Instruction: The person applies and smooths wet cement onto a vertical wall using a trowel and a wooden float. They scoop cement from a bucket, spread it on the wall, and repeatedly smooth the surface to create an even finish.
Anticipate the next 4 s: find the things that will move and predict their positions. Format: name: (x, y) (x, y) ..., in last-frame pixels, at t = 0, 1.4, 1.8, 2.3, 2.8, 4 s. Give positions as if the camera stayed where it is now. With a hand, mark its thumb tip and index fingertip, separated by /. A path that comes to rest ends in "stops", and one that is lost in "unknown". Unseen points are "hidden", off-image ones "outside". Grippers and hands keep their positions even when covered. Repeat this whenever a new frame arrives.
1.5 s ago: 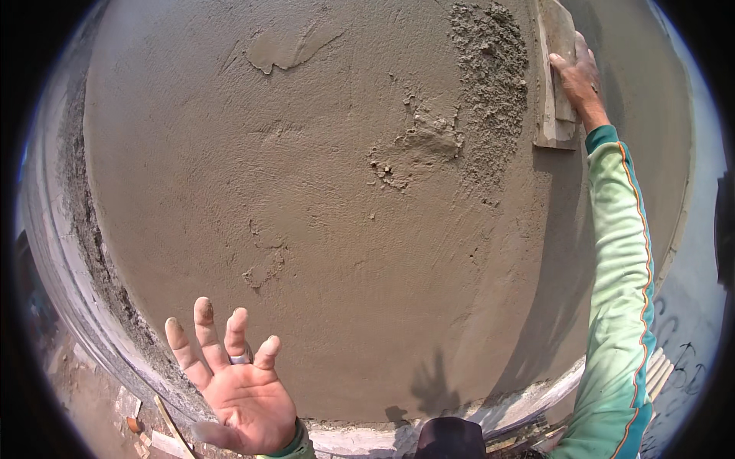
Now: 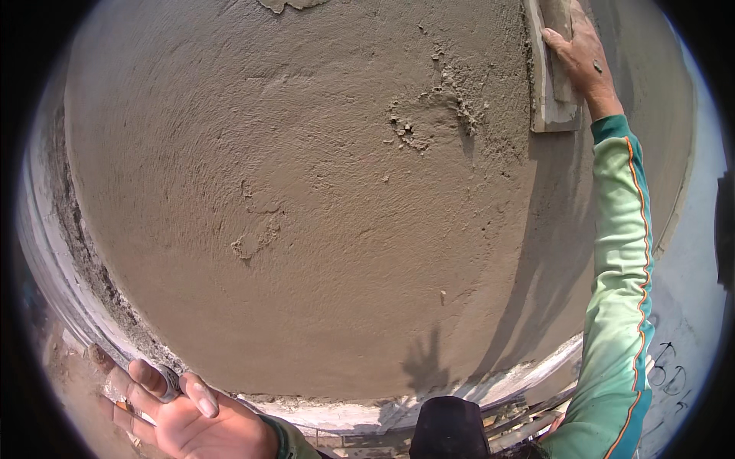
long wooden plastering float: (555, 52) (384, 207) (416, 44) (544, 123) (273, 135) (302, 313)
left hand: outside/(109, 369) (138, 455)/(89, 360) (141, 397)/(120, 322) (113, 392)/(102, 334) (116, 385)/(107, 332) (365, 357)/(315, 324)
right hand: (548, 28)/outside (453, 294)/(455, 259) (410, 23)/outside (550, 167)/(576, 142) (387, 180)/(340, 134) (361, 326)/(328, 317)

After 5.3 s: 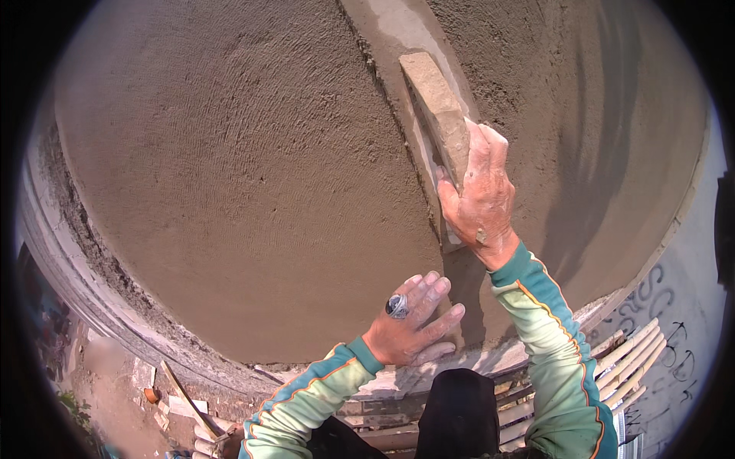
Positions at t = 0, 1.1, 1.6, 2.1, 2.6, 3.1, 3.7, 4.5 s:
long wooden plastering float: (423, 92) outside (547, 160) (526, 219) (508, 258) (427, 303) (407, 324) (423, 333)
left hand: (452, 347)/(465, 309) (391, 365)/(377, 330) (384, 354)/(358, 314) (376, 344)/(347, 304) (346, 342)/(320, 308) (342, 331)/(310, 301) (308, 335)/(262, 314) (334, 334)/(322, 337)
right hand: (453, 177)/(472, 118) outside (534, 161)/(579, 141) unknown

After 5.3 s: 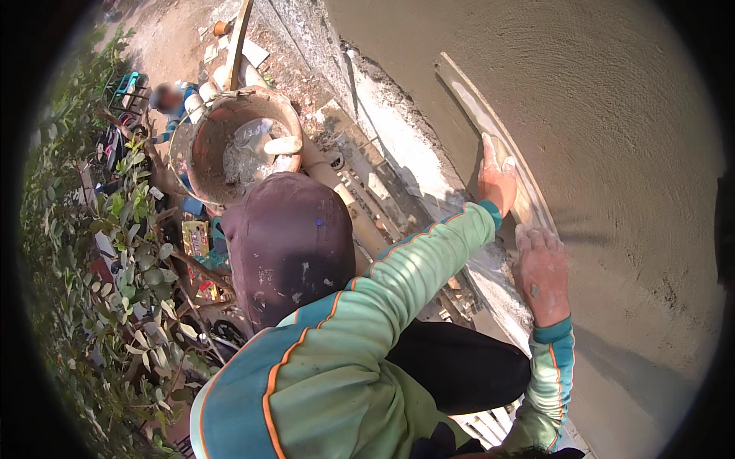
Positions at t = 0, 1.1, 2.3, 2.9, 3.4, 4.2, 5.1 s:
long wooden plastering float: (505, 155) (500, 181) (477, 157) (483, 144) (570, 66) (555, 144) (465, 107)
left hand: (506, 160)/(480, 132) (485, 166)/(466, 148) (458, 138)/(457, 135) (462, 123)/(441, 105) (564, 132)/(553, 62) (550, 198)/(545, 141) (475, 122)/(447, 94)
right hand: (517, 256)/(522, 224) (483, 302)/(489, 268) (479, 289)/(486, 260) (474, 280)/(479, 253) (469, 278)/(473, 248) (474, 278)/(480, 247) (471, 282)/(477, 255)

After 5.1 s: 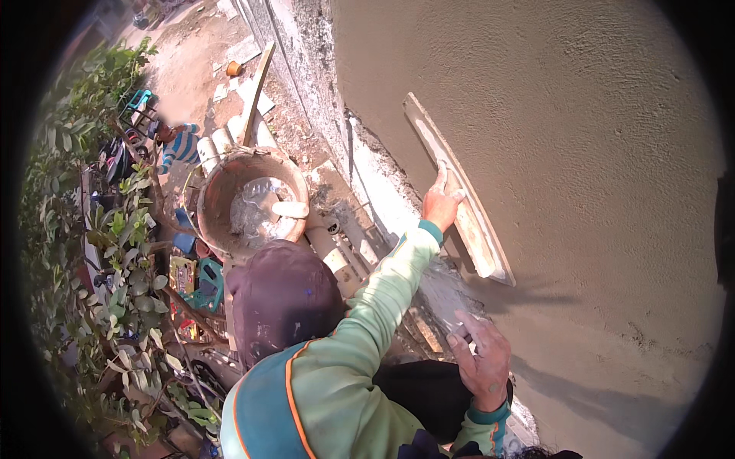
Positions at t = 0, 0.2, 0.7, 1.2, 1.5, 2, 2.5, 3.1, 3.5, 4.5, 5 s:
long wooden plastering float: (459, 189) (484, 193) (582, 125) (454, 205) (448, 133) (410, 141) (487, 123) (469, 160) (472, 200) (589, 24) (440, 137)
left hand: (467, 203)/(445, 176) (490, 197)/(463, 160) (552, 175)/(562, 123) (436, 184)/(422, 176) (438, 127)/(419, 109) (412, 133)/(400, 124) (493, 152)/(465, 106) (472, 173)/(451, 133) (476, 212)/(455, 178) (596, 27)/outside (435, 126)/(407, 106)
right hand: (454, 338)/(460, 316) (454, 335)/(459, 312) (455, 329)/(461, 310) (448, 318)/(455, 300) (456, 325)/(464, 307) (458, 329)/(466, 309) (447, 331)/(452, 307) (451, 339)/(457, 316) (452, 332)/(457, 310) (466, 320)/(473, 302) (471, 331)/(479, 315)

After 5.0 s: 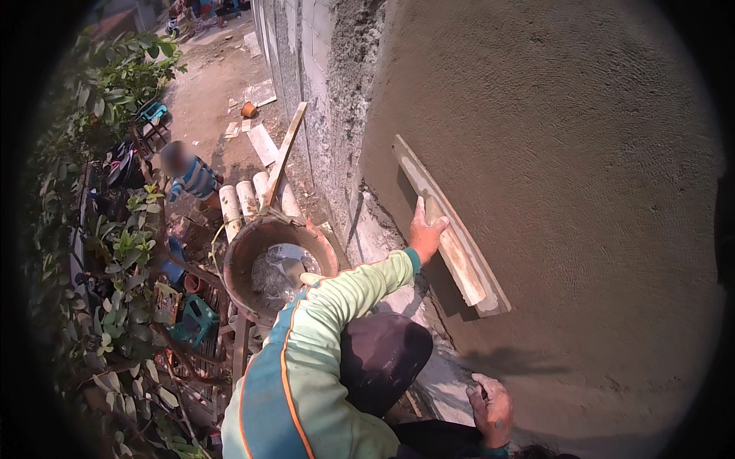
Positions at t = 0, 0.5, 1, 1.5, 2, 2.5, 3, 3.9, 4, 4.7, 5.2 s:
long wooden plastering float: (450, 227) (551, 93) hidden (668, 331) (703, 169) hidden hidden (570, 323) (574, 307) hidden (701, 334)
left hand: (448, 218)/(423, 196) (547, 60)/(509, 25) unknown
right hand: (473, 392)/(480, 379) (477, 394)/(485, 378) (582, 390)/(613, 376) (610, 397)/(631, 397) (711, 274)/(714, 219) unknown

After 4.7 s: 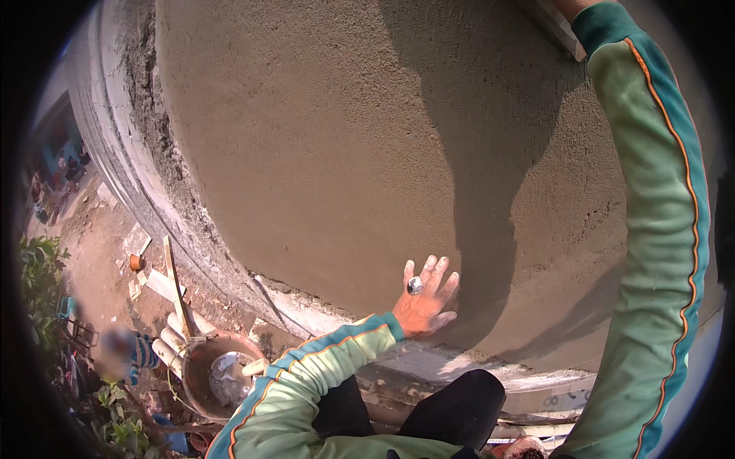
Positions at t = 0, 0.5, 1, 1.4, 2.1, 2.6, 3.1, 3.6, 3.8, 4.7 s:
long wooden plastering float: (554, 25) (569, 163) (306, 21) (198, 47) outside (640, 60) outside hidden (640, 139) (561, 32)
left hand: (450, 316)/(455, 273) (450, 352)/(430, 296) (363, 377)/(338, 292) (373, 368)/(325, 279) (423, 304)/(390, 246) (390, 313)/(356, 236) unknown
right hand: outside (528, 215)/(581, 195) (306, 4)/outside (203, 68)/(177, 51) outside (651, 142)/(668, 98) (500, 13)/outside unknown

